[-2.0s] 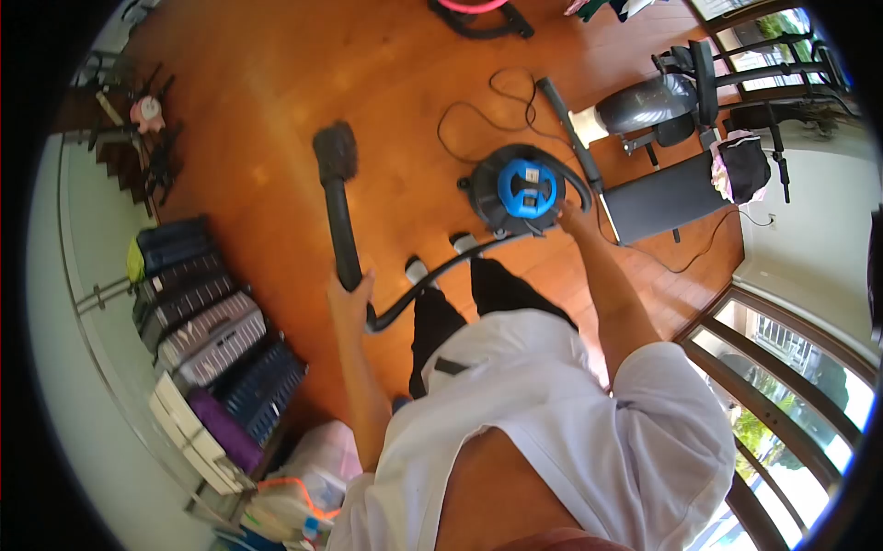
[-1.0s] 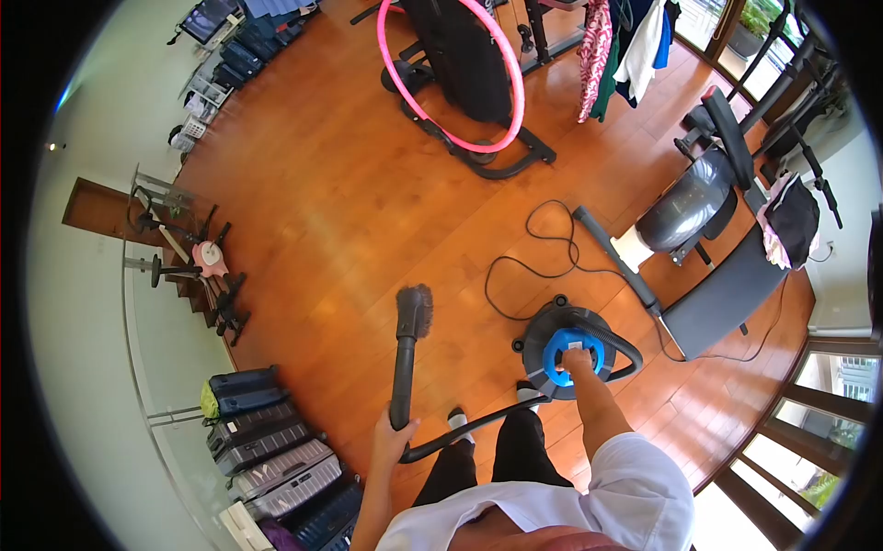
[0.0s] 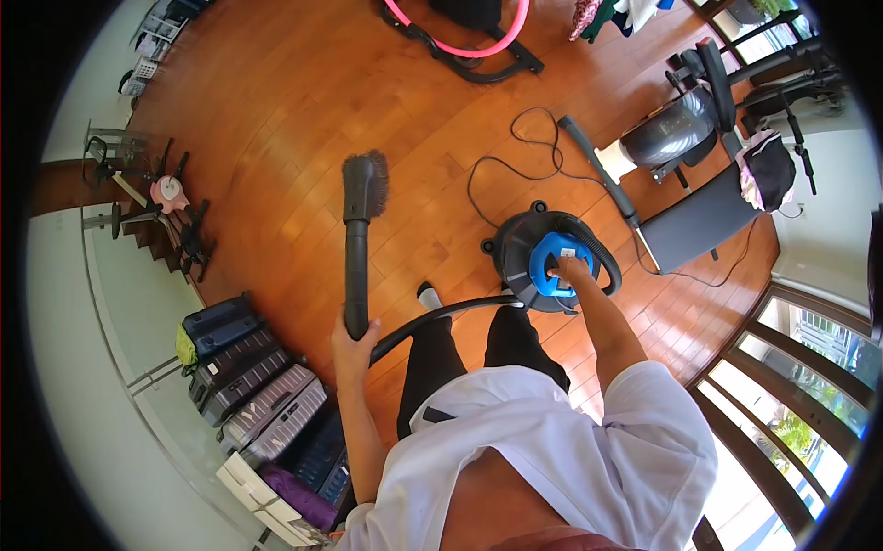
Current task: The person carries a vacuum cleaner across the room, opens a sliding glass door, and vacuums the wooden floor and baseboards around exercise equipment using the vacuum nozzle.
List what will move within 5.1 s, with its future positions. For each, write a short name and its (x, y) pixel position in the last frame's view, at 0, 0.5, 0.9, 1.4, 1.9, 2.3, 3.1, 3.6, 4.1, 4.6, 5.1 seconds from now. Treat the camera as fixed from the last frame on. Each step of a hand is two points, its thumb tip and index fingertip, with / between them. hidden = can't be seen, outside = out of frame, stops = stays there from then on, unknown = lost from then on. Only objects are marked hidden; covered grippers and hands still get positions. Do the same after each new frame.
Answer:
blue and black vacuum cleaner canister: (546, 262) (508, 270) (427, 251) (340, 210) (284, 187) (265, 172) (263, 161) (255, 203) (294, 187) (410, 125) (569, 67)
black vacuum hose with brush nozzle: (357, 248) (181, 259) (138, 197) (136, 164) (133, 152) (128, 126) (177, 39) outside outside outside outside
left hand: (376, 320)/(362, 311) (205, 319)/(197, 307) (153, 250)/(149, 240) (139, 206)/(138, 198) (131, 185)/(132, 177) (125, 156)/(125, 155) (159, 70)/(167, 59) (216, 20)/(226, 12) outside outside outside
right hand: (547, 275)/(560, 267) (500, 271)/(520, 269) (423, 248)/(439, 261) (320, 208)/(341, 210) (267, 185)/(282, 185) (253, 161)/(259, 172) (244, 155)/(252, 165) (243, 193)/(238, 204) (282, 177)/(274, 187) (412, 97)/(399, 113) (579, 39)/(578, 53)

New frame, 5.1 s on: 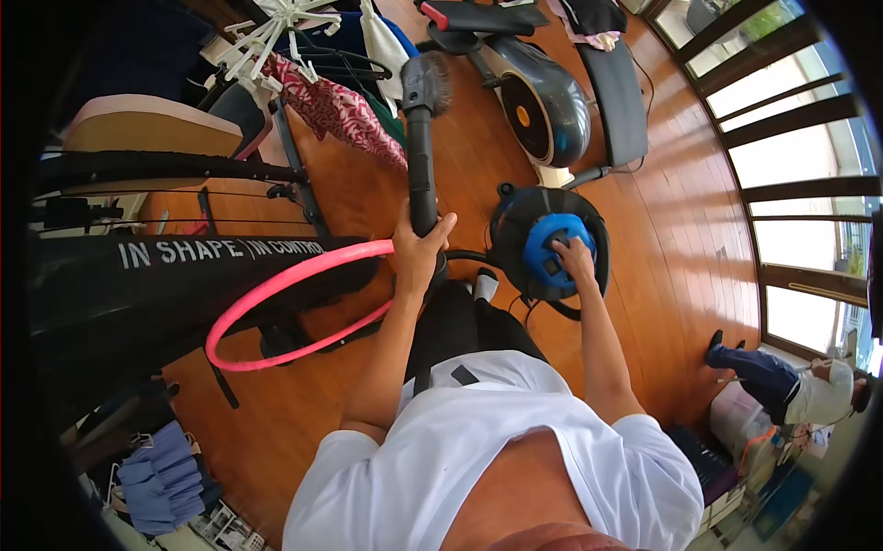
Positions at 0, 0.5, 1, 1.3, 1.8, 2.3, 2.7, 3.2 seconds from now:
blue and black vacuum cleaner canister: (549, 245) (502, 161) (484, 140) (474, 130) stops
black vacuum hose with brush nozzle: (419, 145) (416, 90) (411, 70) (403, 70) (420, 56) (437, 24) (587, 25) outside
left hand: (455, 216)/(437, 203) (443, 141)/(428, 138) (432, 108)/(418, 105) (424, 100)/(410, 102) (438, 86)/(426, 86) (467, 28)/(463, 30) outside outside
right hand: (554, 243)/(565, 248) (498, 144)/(511, 151) (473, 127)/(483, 129) (464, 114)/(473, 116) (453, 110)/(451, 102) (477, 132)/(456, 148) (612, 142)/(617, 107) (713, 81)/(723, 55)

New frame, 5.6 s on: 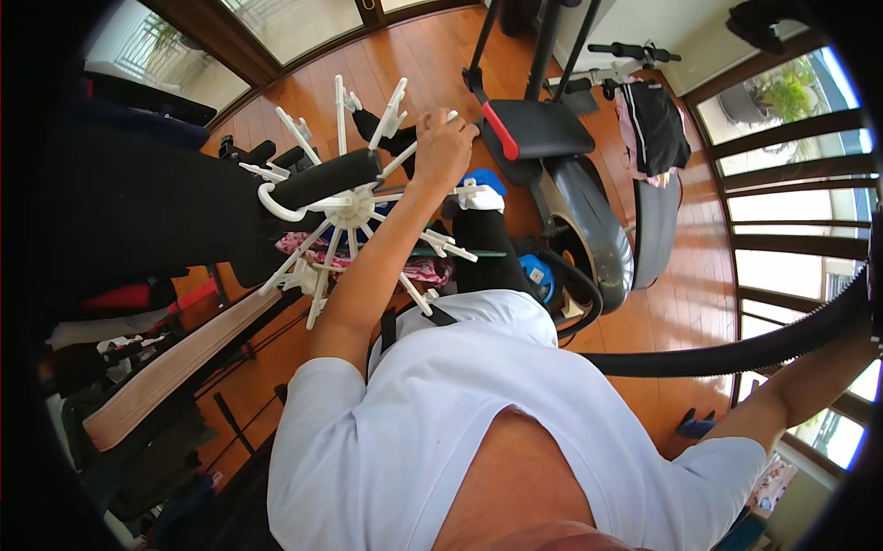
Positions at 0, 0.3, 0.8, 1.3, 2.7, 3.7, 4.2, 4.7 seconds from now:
black vacuum hose with brush nozzle: (766, 25) outside (635, 5) (603, 15) outside outside outside outside
white clip hanger with clothes: (353, 209) (350, 205) (348, 192) (339, 202) (339, 244) stops
left hand: (467, 142)/(475, 132) (461, 120)/(477, 101) (434, 71)/(450, 53) (458, 75)/(463, 69) outside outside outside outside

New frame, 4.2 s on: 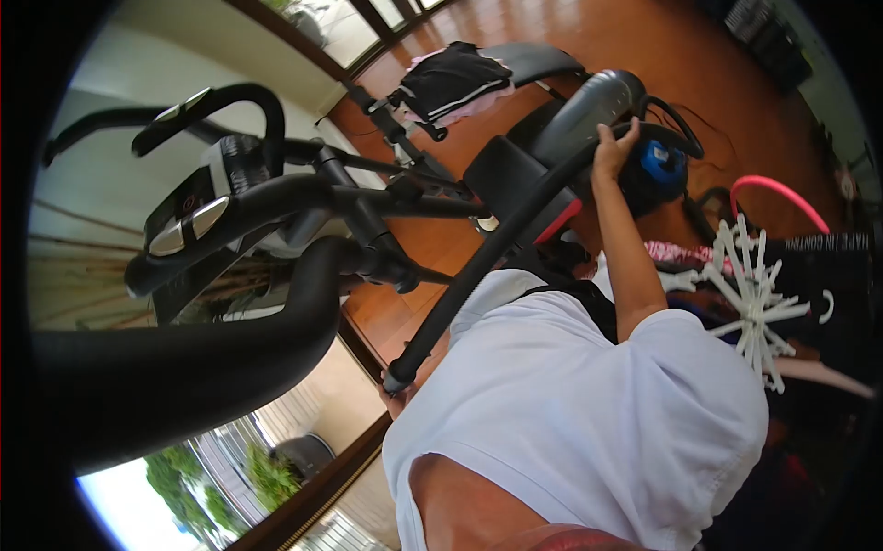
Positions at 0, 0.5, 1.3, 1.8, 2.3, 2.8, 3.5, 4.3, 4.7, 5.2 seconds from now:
blue and black vacuum cleaner canister: (657, 168) (657, 168) (657, 168) (648, 164) (642, 184) (620, 226) (592, 291) (552, 347) (533, 352) (535, 341)
black vacuum hose with brush nozzle: (397, 377) (358, 405) (352, 453) (353, 446) (349, 414) (329, 411) (350, 444) (346, 453) (343, 455) (308, 406)
left hand: (375, 386)/(380, 373) (330, 399)/(337, 392) (335, 431)/(343, 428) (336, 431)/(345, 430) (333, 412)/(344, 416) (313, 419)/(322, 420) (344, 455)/(350, 451) (354, 462)/(354, 454) (354, 463)/(353, 456) (320, 426)/(322, 424)
right hand: (601, 124)/(634, 118) (550, 240)/(567, 226) (634, 165)/(646, 164) (668, 158)/(674, 158) (664, 177)/(664, 181) (639, 222)/(643, 224) (609, 294)/(609, 295) (564, 350)/(567, 349) (543, 356)/(549, 354) (509, 393)/(515, 383)

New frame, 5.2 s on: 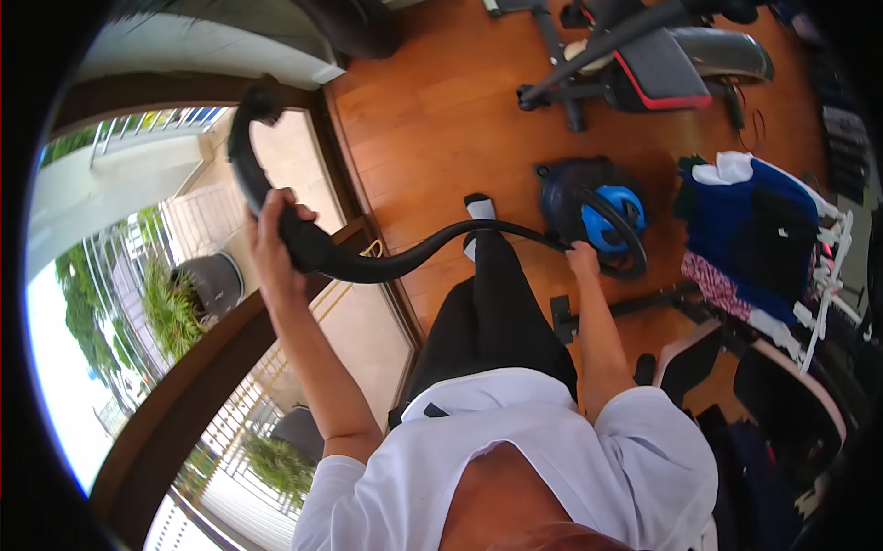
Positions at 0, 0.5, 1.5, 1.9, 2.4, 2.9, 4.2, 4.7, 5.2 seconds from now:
black vacuum hose with brush nozzle: (248, 168) (190, 51) (447, 67) (456, 51) (429, 14) outside outside (417, 19) (422, 32)
tall dark floor vase: (352, 25) (352, 25) (352, 25) (352, 25) outside (324, 11) (331, 16) (335, 18) (373, 11)
left hand: (275, 194)/(278, 194) (188, 90)/(208, 71) (462, 75)/(458, 70) (473, 84)/(458, 62) outside/(291, 2) outside outside outside outside
right hand: (566, 251)/(574, 242) (533, 240)/(536, 211) (509, 170)/(503, 163) (450, 64)/(452, 56) (420, 14)/(427, 14) outside outside (413, 20)/(419, 19) (419, 35)/(425, 33)

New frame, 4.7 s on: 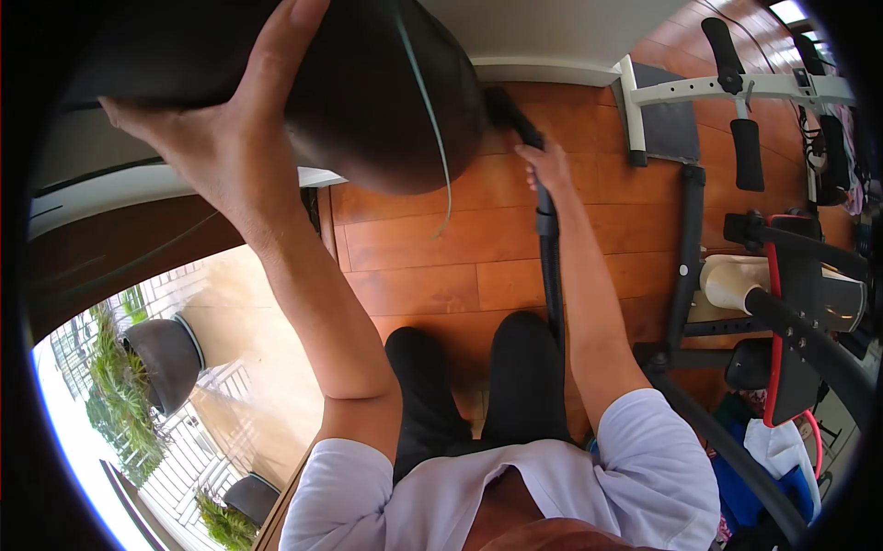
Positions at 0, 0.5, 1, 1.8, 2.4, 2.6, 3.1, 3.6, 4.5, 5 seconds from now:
black vacuum hose with brush nozzle: (530, 143) (537, 189) (402, 295) (350, 267) (348, 260) (348, 248) (346, 244) (349, 317) (338, 376) (355, 431)
tall dark floor vase: (352, 83) (399, 121) (390, 59) (384, 104) stops
right hand: (523, 144)/(533, 142) (532, 200)/(541, 191) (399, 316)/(411, 294) (382, 313)/(378, 279) (390, 305)/(388, 281) (384, 293)/(387, 269) (373, 296)/(383, 268) (393, 350)/(381, 325) (360, 402)/(347, 387) (377, 450)/(363, 439)

